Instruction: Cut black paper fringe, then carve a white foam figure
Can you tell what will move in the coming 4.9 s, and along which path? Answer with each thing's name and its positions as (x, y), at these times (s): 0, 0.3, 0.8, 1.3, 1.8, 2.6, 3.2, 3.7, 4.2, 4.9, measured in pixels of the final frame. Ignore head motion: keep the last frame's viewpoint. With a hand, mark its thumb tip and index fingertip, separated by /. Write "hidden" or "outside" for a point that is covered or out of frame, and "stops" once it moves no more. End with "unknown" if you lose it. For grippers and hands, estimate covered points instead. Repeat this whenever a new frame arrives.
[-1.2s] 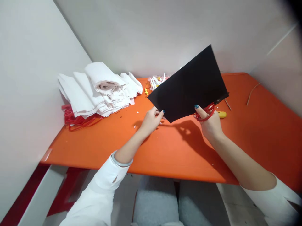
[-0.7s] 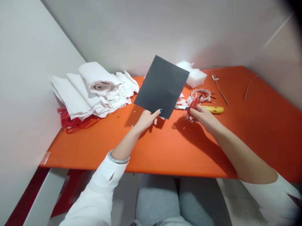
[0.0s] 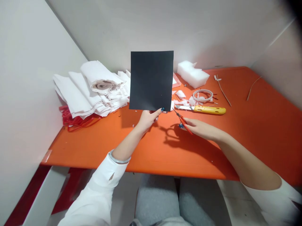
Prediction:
black paper sheet: (151, 81) (149, 76) (153, 79) (154, 79) (154, 80) (149, 84) (147, 85) (150, 83) (141, 89) (148, 90)
red-handled scissors: (183, 121) (182, 123) (182, 123) (182, 124) (183, 124) (182, 123) (182, 124) (183, 125) (179, 126) (184, 123)
left hand: (164, 109)/(161, 112) (163, 107)/(162, 112) (167, 110)/(164, 116) (166, 110)/(164, 116) (167, 112)/(164, 116) (165, 111)/(164, 115) (166, 113)/(166, 116) stops
right hand: (180, 126)/(177, 125) (179, 126)/(176, 127) (179, 128)/(180, 134) (179, 124)/(190, 132) (180, 126)/(192, 133) (180, 125)/(189, 133) (178, 128)/(187, 134) (179, 130)/(188, 135) (173, 127)/(180, 135) (179, 126)/(188, 131)

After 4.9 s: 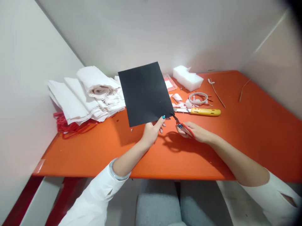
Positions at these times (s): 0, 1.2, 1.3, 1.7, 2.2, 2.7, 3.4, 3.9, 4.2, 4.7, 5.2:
black paper sheet: (146, 95) (154, 101) (153, 99) (148, 94) (144, 88) (148, 90) (150, 95) (151, 99) (153, 100) stops
red-handled scissors: (182, 126) (194, 124) (194, 124) (193, 125) (192, 119) (191, 120) (190, 122) (191, 121) stops
left hand: (165, 117)/(165, 120) (154, 114)/(151, 110) (155, 115)/(151, 112) (153, 111)/(149, 106) (154, 110)/(149, 112) (157, 112)/(152, 120) (157, 115)/(151, 127) (161, 117)/(156, 130) (163, 119)/(158, 132) unknown
right hand: (177, 129)/(186, 134) (187, 125)/(200, 131) unknown

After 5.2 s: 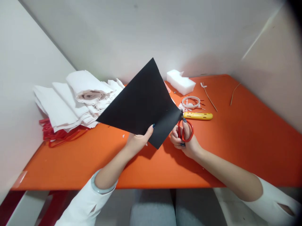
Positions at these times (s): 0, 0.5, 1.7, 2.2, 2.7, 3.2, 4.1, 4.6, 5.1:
black paper sheet: (146, 105) (140, 100) (151, 111) (166, 101) (151, 100) (145, 99) (148, 91) (154, 93) (154, 93)
red-handled scissors: (184, 126) (183, 129) (194, 115) (194, 117) (186, 123) (176, 125) (176, 144) stops
left hand: (154, 128)/(147, 143) (149, 122)/(143, 134) (148, 126)/(145, 118) (137, 131)/(153, 120) (151, 123)/(147, 135) (148, 119)/(151, 130) (149, 122)/(145, 140) (151, 127)/(147, 145) (151, 127)/(147, 145)
right hand: (182, 120)/(179, 136) (181, 121)/(179, 139) (184, 115)/(181, 120) (180, 119)/(182, 126) (176, 130)/(180, 132) (174, 129)/(172, 138) (173, 147)/(175, 151) (173, 150)/(175, 153) (173, 149)/(175, 153)

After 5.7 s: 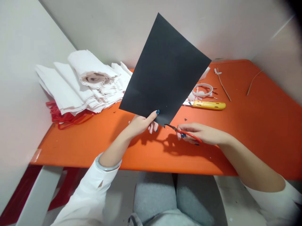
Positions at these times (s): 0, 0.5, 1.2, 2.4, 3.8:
black paper sheet: (163, 73) (161, 74) (142, 78) (126, 82) (149, 94)
red-handled scissors: (184, 132) (183, 131) (180, 129) (181, 128) (192, 118)
left hand: (158, 112)/(153, 131) (159, 111)/(154, 131) (156, 110)/(159, 130) (162, 115)/(157, 139) (145, 101)/(141, 97)
right hand: (181, 136)/(182, 140) (179, 136)/(181, 139) (176, 133)/(176, 136) (178, 130)/(174, 133) (189, 118)/(189, 125)

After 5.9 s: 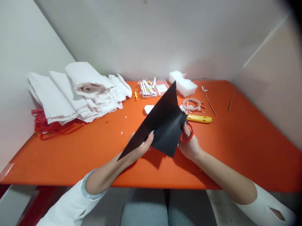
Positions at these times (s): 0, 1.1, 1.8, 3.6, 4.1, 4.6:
black paper sheet: (160, 124) hidden (148, 112) (152, 93) stops
red-handled scissors: (186, 130) (186, 130) (204, 117) (175, 143) (174, 145) (174, 145)
right hand: (182, 122)/(172, 127) (185, 121)/(176, 130) (206, 111)/(195, 120) (171, 145)/(172, 149) (169, 148)/(171, 152) (169, 148)/(172, 152)

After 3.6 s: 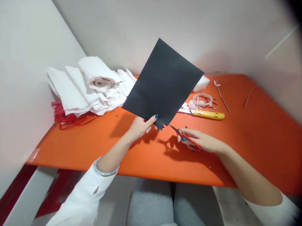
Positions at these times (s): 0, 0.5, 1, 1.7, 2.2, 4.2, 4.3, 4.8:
black paper sheet: (162, 86) (167, 86) (165, 86) (154, 86) (142, 91) (150, 108) (151, 107) (155, 106)
red-handled scissors: (185, 137) (183, 139) (183, 139) (180, 138) (178, 136) (193, 128) (194, 127) (197, 125)
left hand: (157, 116)/(153, 130) (160, 120)/(156, 134) (160, 120)/(155, 134) (159, 119)/(155, 134) (160, 121)/(160, 138) (108, 105)/(124, 93) (108, 104)/(127, 94) (155, 115)/(151, 121)
right hand: (180, 139)/(181, 143) (178, 142)/(180, 146) (178, 142)/(181, 146) (175, 138)/(178, 143) (174, 136)/(175, 142) (188, 127)/(189, 134) (189, 126)/(190, 133) (193, 119)/(192, 131)

